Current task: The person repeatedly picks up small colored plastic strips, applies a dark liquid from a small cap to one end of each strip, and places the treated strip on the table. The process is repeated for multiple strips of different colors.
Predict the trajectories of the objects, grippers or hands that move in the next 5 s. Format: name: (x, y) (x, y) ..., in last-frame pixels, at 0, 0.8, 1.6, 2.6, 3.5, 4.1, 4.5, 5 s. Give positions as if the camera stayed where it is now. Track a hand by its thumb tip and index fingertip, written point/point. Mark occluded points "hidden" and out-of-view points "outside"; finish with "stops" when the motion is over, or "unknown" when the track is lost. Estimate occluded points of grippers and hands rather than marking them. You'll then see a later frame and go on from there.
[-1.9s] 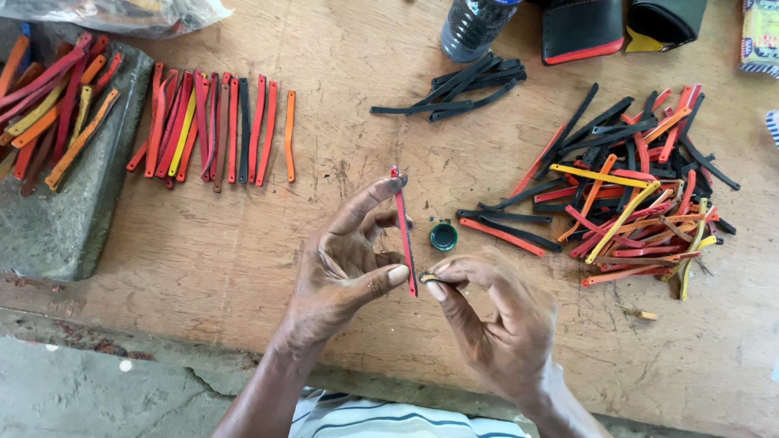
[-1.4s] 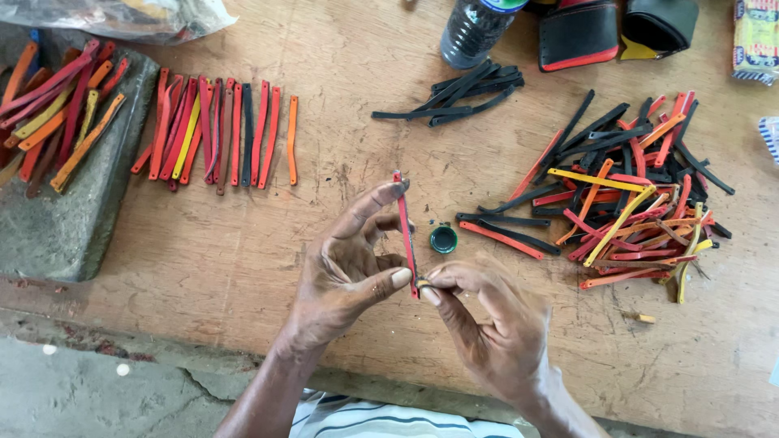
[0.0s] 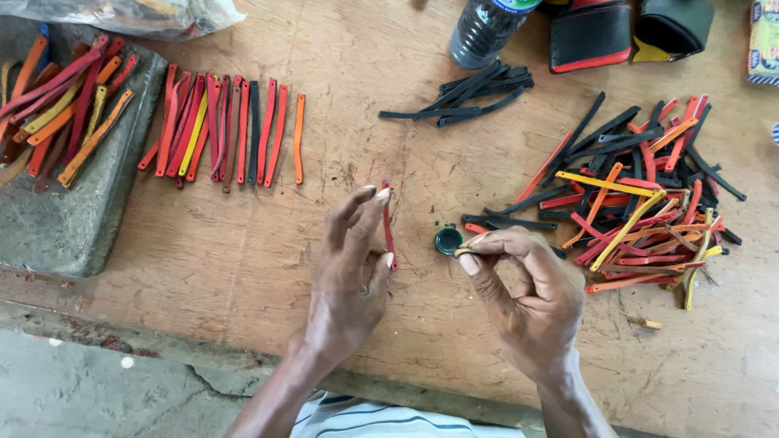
crimson red strip: (388, 227) (371, 216) (426, 278) (422, 271) (399, 301) (406, 308) stops
small yellowish applicator: (464, 252) (481, 263) (450, 263) (442, 266) (440, 258) (434, 248) (433, 256) (434, 248)
left hand: (389, 262)/(385, 195) (371, 246)/(397, 229) (420, 287)/(418, 279) (416, 277)/(412, 273) (420, 273)/(421, 269) (411, 267)/(420, 261) stops
right hand: (469, 262)/(480, 247) (487, 276)/(496, 260) (459, 277)/(462, 258) (446, 276)/(456, 260) (444, 268)/(456, 255) (434, 259)/(449, 247) (435, 264)/(451, 254) (434, 258)/(451, 246)

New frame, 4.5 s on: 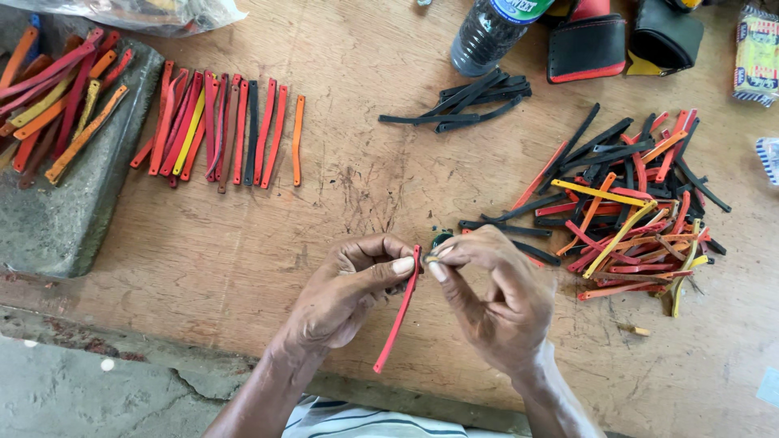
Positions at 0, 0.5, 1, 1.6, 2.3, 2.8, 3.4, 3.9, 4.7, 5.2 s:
crimson red strip: (400, 310) (404, 311) (403, 311) (403, 296) (404, 293) (406, 294) (407, 286) (410, 279) (412, 269) (410, 262)
small yellowish applicator: (432, 258) (432, 250) (440, 243) (458, 242) (444, 243) (429, 236) (425, 259) (421, 264) (425, 264) (434, 270)
left hand: (405, 263)/(414, 261) (409, 266)/(418, 263) (409, 265)/(416, 262) (407, 268)/(398, 252) (397, 275)/(401, 250) (402, 276)/(404, 250) (400, 271)/(402, 244) (402, 272)/(404, 236) (404, 285)/(405, 221) (405, 290)/(399, 216)
right hand: (433, 266)/(450, 256) (433, 260)/(450, 248) (442, 252)/(461, 241) (463, 250)/(465, 234) (449, 253)/(458, 236) (434, 247)/(442, 232) (428, 269)/(437, 256) (423, 275)/(432, 262) (426, 279)/(434, 263) (440, 280)/(449, 266)

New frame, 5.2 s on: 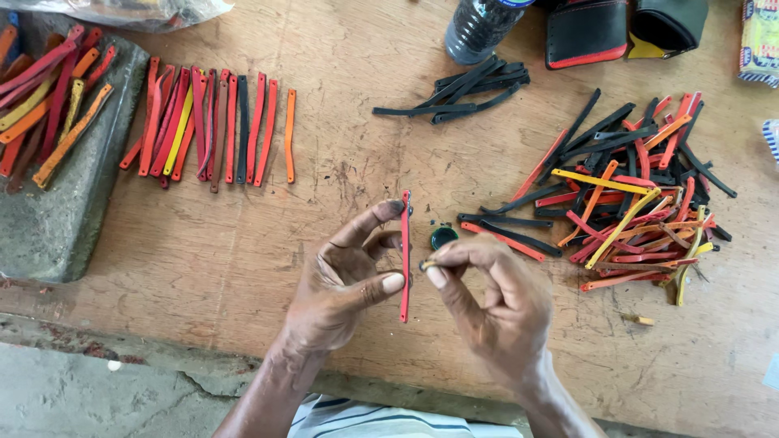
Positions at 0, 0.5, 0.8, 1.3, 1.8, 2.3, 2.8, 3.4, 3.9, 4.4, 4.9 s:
crimson red strip: (405, 257) (405, 261) (402, 254) (402, 254) (397, 242) (396, 237) (397, 234) (396, 229) (387, 223) (315, 144) (311, 125)
small yellowish applicator: (430, 264) (427, 256) (413, 276) (413, 271) (420, 293) (420, 295) (424, 278) (417, 287) (419, 283) (413, 282) (432, 275)
left hand: (400, 285)/(393, 210) (398, 292)/(395, 213) (396, 286)/(391, 208) (397, 295)/(392, 204) (395, 290)/(383, 191) (393, 291)/(378, 188) (400, 285)/(377, 186) (396, 281)/(376, 180) (391, 269)/(365, 178) (309, 194)/(308, 97) (308, 173)/(303, 86)
right hand: (436, 274)/(445, 260) (437, 268)/(444, 254) (417, 289)/(425, 272) (419, 285)/(427, 265) (420, 302)/(430, 291) (419, 304)/(428, 295) (430, 287)/(441, 273) (419, 299)/(430, 282) (419, 292)/(437, 285) (420, 290)/(430, 279) (439, 285)/(447, 272)

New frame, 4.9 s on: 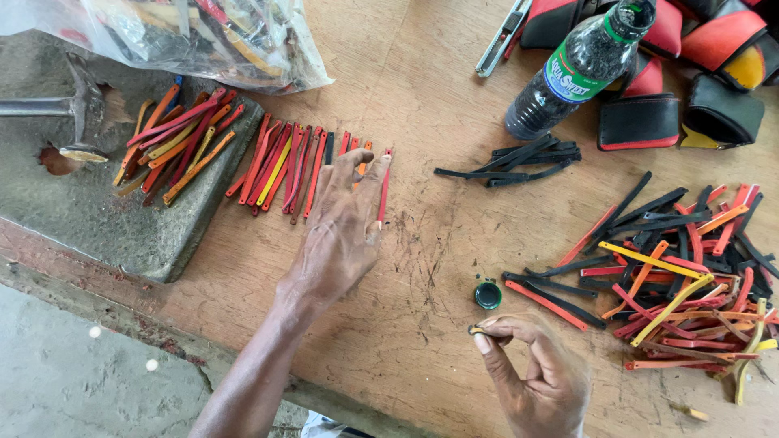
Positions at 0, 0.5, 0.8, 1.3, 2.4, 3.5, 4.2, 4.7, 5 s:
small yellowish applicator: (477, 330) (548, 328) (553, 329) (546, 320) (536, 318) (540, 319) (540, 317) (515, 335) (519, 349)
left hand: (376, 225)/(382, 156) (424, 290)/(493, 261) (435, 300)/(486, 273) (454, 271)/(454, 266) (413, 278)/(426, 226) (493, 276)/(468, 249) (420, 282)/(468, 258) (530, 250)/(529, 242) (518, 257)/(538, 252)
right hand: (483, 340)/(492, 329) (551, 341)/(569, 330) (559, 342)/(576, 328) (554, 335)/(568, 322) (541, 332)/(556, 318) (543, 332)/(557, 320) (544, 328)/(557, 317) (520, 346)/(530, 335) (518, 358)/(534, 349)

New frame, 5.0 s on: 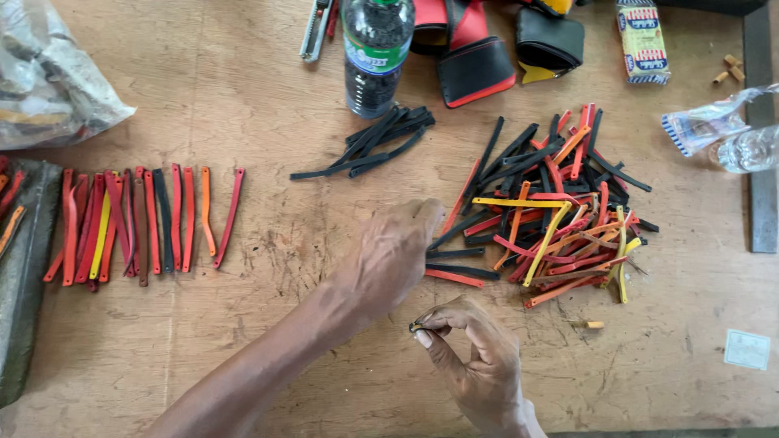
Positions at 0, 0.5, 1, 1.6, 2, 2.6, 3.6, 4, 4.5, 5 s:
small yellowish applicator: (417, 327) (435, 322) (433, 324) (442, 320) (451, 318) (457, 311) (465, 312) (484, 332) (480, 341) (475, 341)
single black strip: (455, 230) (443, 210) (356, 120) stops
pair of black strips: (456, 260) (456, 260) (456, 260) (453, 245) (455, 252) (377, 125) stops
orange-red strip: (450, 276) (450, 276) (450, 276) (450, 276) (450, 276) (450, 276) (439, 274) (436, 283) hidden hidden
orange-red strip: (461, 197) (461, 197) (461, 197) (461, 197) (461, 197) (461, 197) (452, 233) (454, 227) (467, 219) (471, 221)
left hand: (402, 235)/(422, 225) (421, 231)/(416, 215) (416, 243)/(423, 244) (430, 246)/(430, 228) (413, 249)/(441, 235) (420, 271)/(417, 258) (450, 263)/(439, 245) (444, 237)/(437, 238) (439, 259)/(447, 251) (448, 266)/(463, 235)
right hand: (420, 336)/(430, 323) (437, 331)/(447, 317) (436, 334)/(444, 323) (445, 331)/(453, 320) (452, 328)/(463, 317) (458, 322)/(469, 311) (467, 321)/(480, 310) (490, 340)/(505, 331) (484, 348)/(501, 339) (480, 350)/(496, 342)

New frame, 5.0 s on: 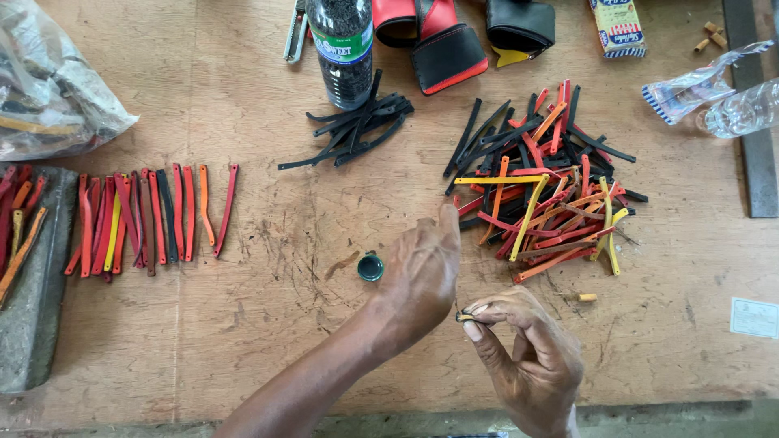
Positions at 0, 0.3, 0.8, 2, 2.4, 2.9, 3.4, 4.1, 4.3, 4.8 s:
small yellowish applicator: (465, 316) (473, 318) (499, 330) (376, 262) (375, 266) (388, 274) (402, 284) (409, 274) stops
orange-red strip: hidden hidden (460, 244) (329, 276) (338, 260) (349, 299) (376, 274) (396, 281) stops
orange-red strip: (456, 204) (455, 203) hidden (441, 247) stops
left hand: (438, 250)/(451, 220) (424, 252)/(436, 217) (464, 266)/(449, 258) (334, 270)/(341, 264) (340, 270)/(343, 264) (360, 276)/(365, 272) (378, 287)/(386, 274) (390, 293)/(392, 286) (394, 290)/(396, 283) (391, 284)/(393, 281)
right hand: (471, 325)/(485, 315) (475, 325)/(491, 312) (503, 337)/(525, 327) (386, 269)/(374, 248) (388, 272)/(374, 250) (401, 281)/(386, 260) (414, 292)/(406, 279) (413, 283)/(418, 266) stops

